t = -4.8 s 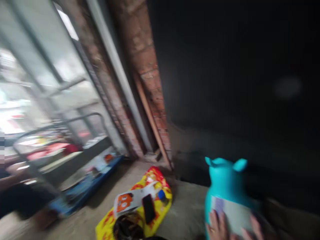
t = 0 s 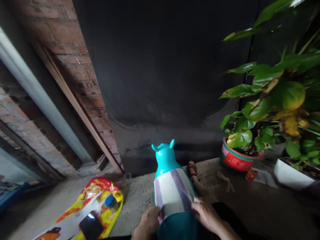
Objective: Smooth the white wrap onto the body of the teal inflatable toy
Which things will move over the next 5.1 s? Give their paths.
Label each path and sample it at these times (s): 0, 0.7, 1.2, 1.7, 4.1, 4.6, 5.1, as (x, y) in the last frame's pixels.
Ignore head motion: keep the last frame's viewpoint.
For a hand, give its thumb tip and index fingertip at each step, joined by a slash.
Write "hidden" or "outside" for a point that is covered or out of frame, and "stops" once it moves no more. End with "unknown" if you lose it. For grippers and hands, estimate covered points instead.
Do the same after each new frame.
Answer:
white cloth wrap with purple stripes: (174, 193) (169, 184) (170, 187) (172, 192) (173, 203) (173, 206) (173, 208)
right hand: (198, 209)/(193, 211) (173, 179)/(173, 168) (175, 185)/(175, 175) (178, 182)/(179, 172) (175, 211)/(175, 190) (178, 213)/(179, 195) (178, 213)/(180, 196)

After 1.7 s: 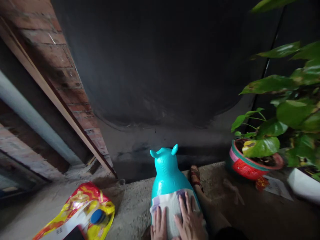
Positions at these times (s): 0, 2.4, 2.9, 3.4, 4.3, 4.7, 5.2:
white cloth wrap with purple stripes: (173, 211) (174, 229) (174, 232) (174, 234) (174, 233) (170, 203) (174, 225)
right hand: (180, 197)/(181, 183) (176, 239)/(177, 210) outside/(181, 216) outside/(183, 217) outside/(172, 229) (160, 202)/(154, 189) outside/(166, 232)

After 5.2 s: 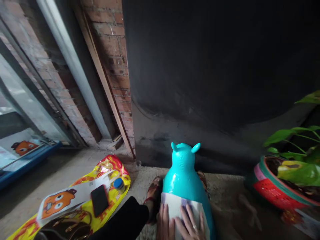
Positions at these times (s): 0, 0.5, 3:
white cloth wrap with purple stripes: (182, 213) (179, 198) (182, 182)
left hand: (163, 188)/(161, 183) (167, 190)/(164, 185) (185, 181)/(174, 171)
right hand: (180, 226)/(174, 216) (172, 208)/(168, 189) (189, 177)/(193, 169)

